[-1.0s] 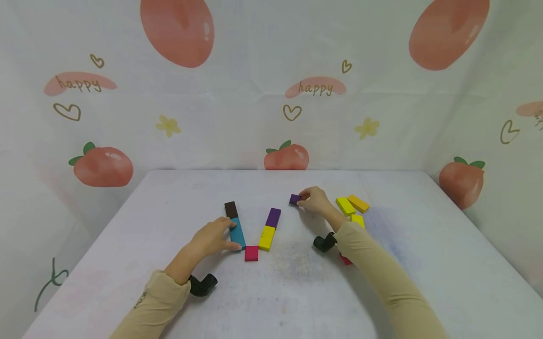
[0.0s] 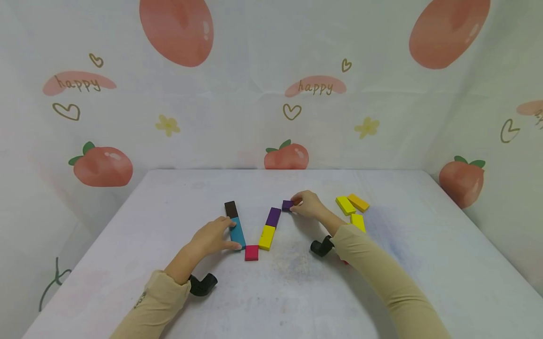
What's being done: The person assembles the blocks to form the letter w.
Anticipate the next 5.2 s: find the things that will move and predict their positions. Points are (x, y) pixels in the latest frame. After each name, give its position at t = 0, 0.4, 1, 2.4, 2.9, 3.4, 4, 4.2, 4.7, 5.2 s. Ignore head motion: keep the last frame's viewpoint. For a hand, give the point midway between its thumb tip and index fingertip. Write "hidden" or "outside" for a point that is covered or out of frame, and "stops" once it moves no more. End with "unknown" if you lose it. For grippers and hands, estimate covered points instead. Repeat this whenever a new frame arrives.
short yellow block: hidden hidden hidden (347, 234) (347, 234) (346, 232) (343, 229) (339, 228) (331, 223) (320, 222)
right hand: (288, 206) (288, 207) (287, 207) (334, 218) (342, 232) (342, 234) (340, 231) (336, 229) (327, 225) (316, 224)

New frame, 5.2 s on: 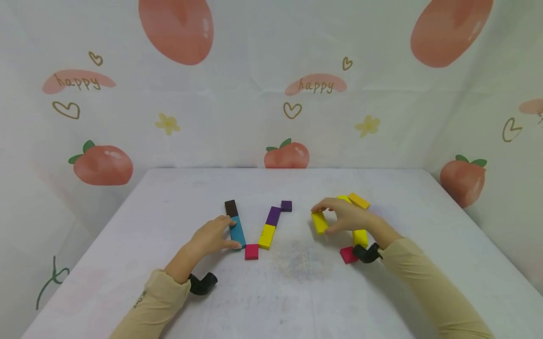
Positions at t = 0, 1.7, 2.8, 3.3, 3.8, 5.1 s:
short yellow block: (320, 221) (301, 219) stops
right hand: (316, 223) (296, 220) (295, 219) (295, 218) (294, 217) (342, 204)

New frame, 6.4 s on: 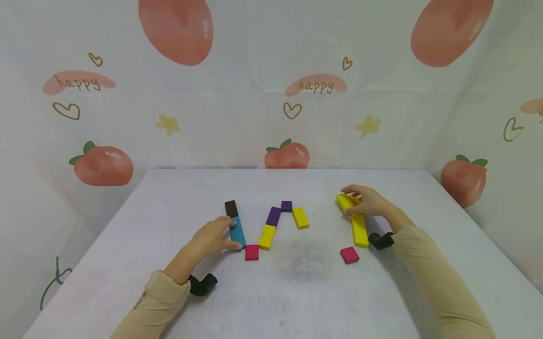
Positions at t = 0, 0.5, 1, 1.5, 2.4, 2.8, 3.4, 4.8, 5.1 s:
short yellow block: (345, 202) (338, 205) (332, 210) (325, 218) (317, 231) (315, 235) (312, 238) stops
right hand: (341, 203) (334, 205) (328, 212) (322, 219) (312, 232) (310, 236) stops

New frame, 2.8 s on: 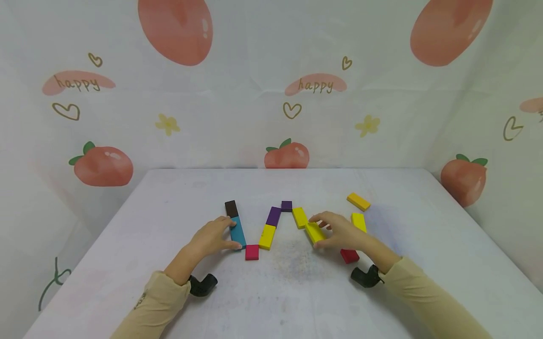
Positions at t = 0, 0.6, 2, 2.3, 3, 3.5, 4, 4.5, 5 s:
right hand: (310, 236) (307, 238) (310, 236) (311, 239) (310, 239) (314, 236) (335, 246) (345, 257) (345, 259)

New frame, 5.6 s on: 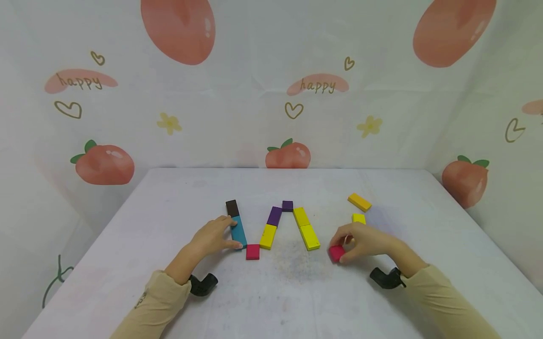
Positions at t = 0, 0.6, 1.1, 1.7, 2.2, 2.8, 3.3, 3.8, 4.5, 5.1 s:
right hand: (334, 257) (327, 256) (325, 256) (324, 255) (323, 255) (340, 231) (356, 224) (358, 230) (357, 228) (351, 227)

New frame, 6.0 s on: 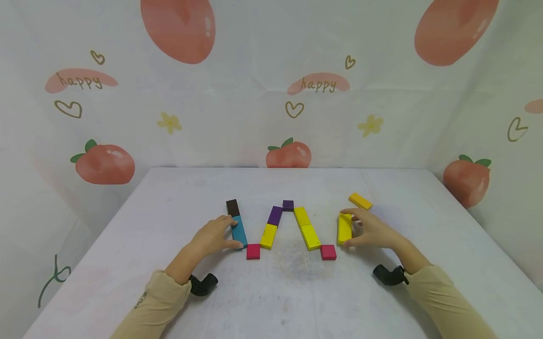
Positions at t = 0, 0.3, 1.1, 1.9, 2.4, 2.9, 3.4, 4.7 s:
right hand: (340, 230) (340, 230) (336, 233) (336, 234) (336, 235) (336, 235) (339, 227) (360, 200)

